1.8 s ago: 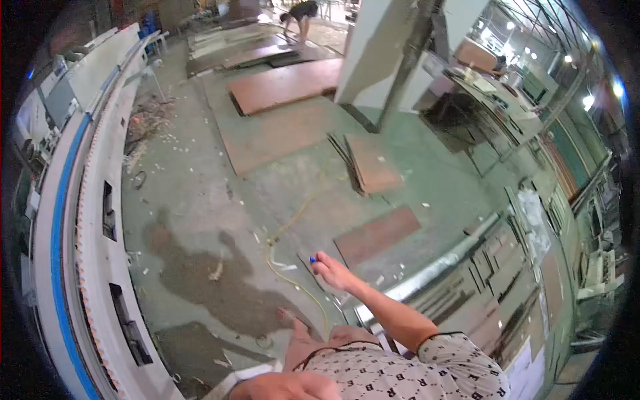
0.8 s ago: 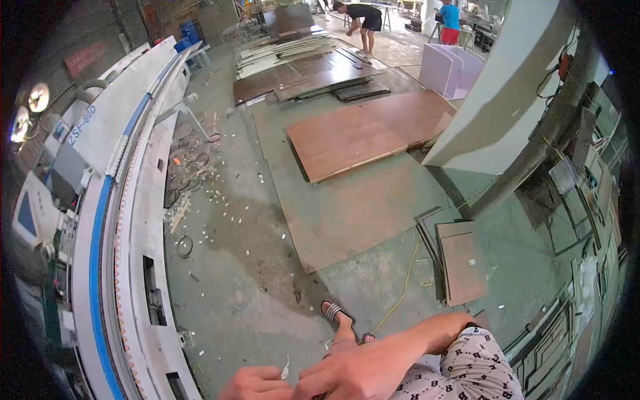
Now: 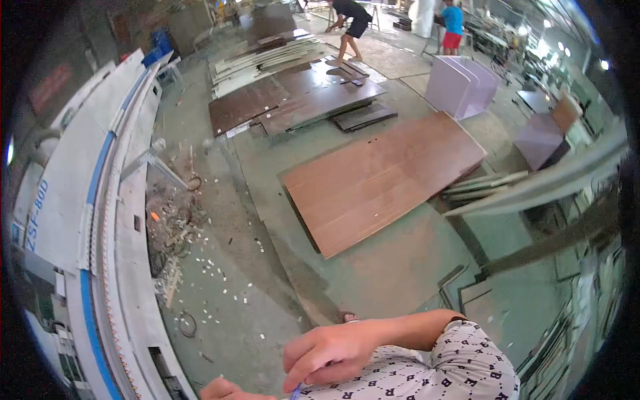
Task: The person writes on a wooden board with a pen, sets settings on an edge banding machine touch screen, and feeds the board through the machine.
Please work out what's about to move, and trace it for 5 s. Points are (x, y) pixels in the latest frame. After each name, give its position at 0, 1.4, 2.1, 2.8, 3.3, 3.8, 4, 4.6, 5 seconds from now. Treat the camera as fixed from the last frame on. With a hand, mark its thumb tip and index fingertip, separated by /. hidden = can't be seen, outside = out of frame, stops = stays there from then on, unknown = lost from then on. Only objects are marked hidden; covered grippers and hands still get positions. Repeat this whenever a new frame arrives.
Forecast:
blue ballpoint pen: (296, 392) (174, 97) stops
left hand: outside (193, 164)/(194, 168) (181, 136)/(182, 138) (155, 116)/(156, 117) (157, 111)/(158, 111) (160, 92)/(160, 93) (164, 90)/(165, 91) (172, 67)/(172, 68) (178, 70)/(178, 71)
right hand: (310, 381)/(289, 388) (259, 124)/(262, 125) (204, 78)/(206, 80) (205, 95)/(208, 95) (181, 78)/(183, 79) (196, 80)/(197, 81) (181, 62)/(183, 63) (197, 68)/(198, 68) (194, 47)/(196, 47)

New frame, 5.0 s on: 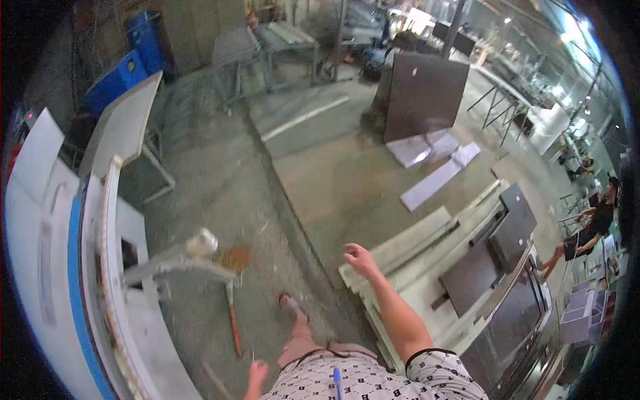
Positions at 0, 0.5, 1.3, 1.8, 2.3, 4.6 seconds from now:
left hand: (268, 365)/(265, 363) (208, 137)/(207, 134) (178, 126)/(178, 131) (177, 136)/(177, 141) (159, 110)/(160, 114) unknown
right hand: (345, 255)/(346, 247) (360, 266)/(364, 270) (253, 117)/(257, 119) (226, 78)/(225, 82) (179, 84)/(179, 86) unknown

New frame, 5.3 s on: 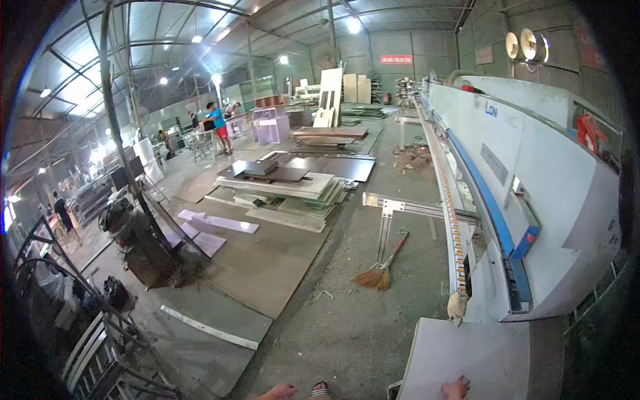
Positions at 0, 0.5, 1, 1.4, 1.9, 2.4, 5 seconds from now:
left hand: (298, 388)/(295, 392) (321, 379)/(317, 379) (305, 388)/(301, 387) (307, 389)/(302, 387) (308, 391)/(302, 390) (312, 388)/(309, 387) (310, 387)/(306, 386)
right hand: (446, 384)/(464, 376) (443, 385)/(465, 376) (444, 386)/(463, 376) (445, 385)/(464, 375) (446, 384)/(465, 374) (446, 382)/(463, 374) (434, 370)/(449, 364)

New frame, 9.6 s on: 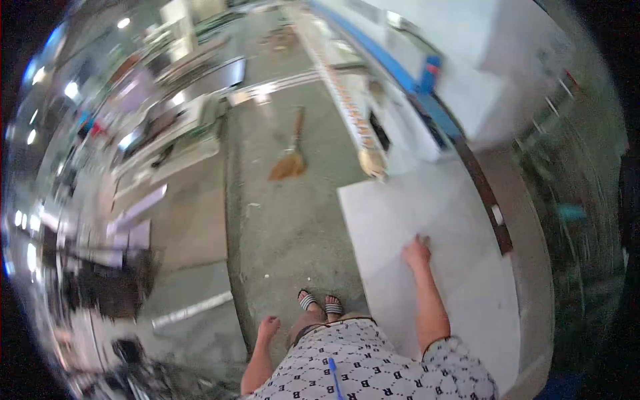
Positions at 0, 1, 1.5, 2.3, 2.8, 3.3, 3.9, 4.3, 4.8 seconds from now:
long narrow dark brown board: (479, 185) (483, 193) (473, 166) (467, 159) (471, 164) (475, 172) (479, 181) (482, 186) (486, 198)
right hand: (404, 249)/(418, 234) (510, 235)/(511, 238) (500, 211)/(502, 213) (488, 223)/(494, 222) (488, 226)/(495, 227) (490, 230)/(496, 233) (497, 214)/(500, 222) stops

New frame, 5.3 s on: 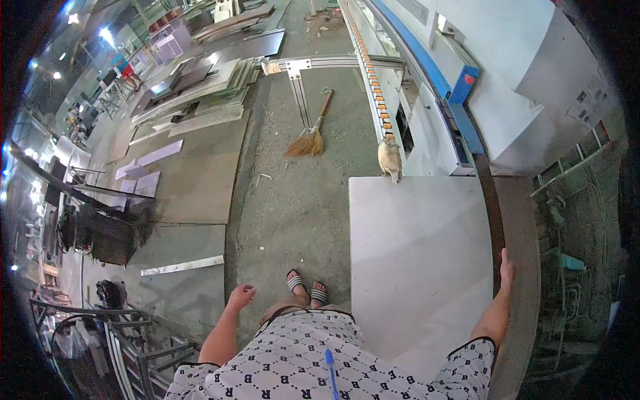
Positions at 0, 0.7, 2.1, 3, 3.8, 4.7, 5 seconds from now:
long narrow dark brown board: (496, 235) (490, 239) (246, 93) (271, 25) (300, 15) (300, 1) outside
left hand: (254, 290)/(252, 289) (253, 288)/(251, 285) (233, 85)/(237, 89) (208, 95)/(208, 98) (243, 46)/(244, 48) (269, 16)/(267, 18) outside
right hand: (505, 246)/(505, 260) (494, 259)/(497, 271) (287, 173)/(289, 185) (267, 31)/(262, 36) (300, 14)/(307, 18) outside/(308, 0) outside

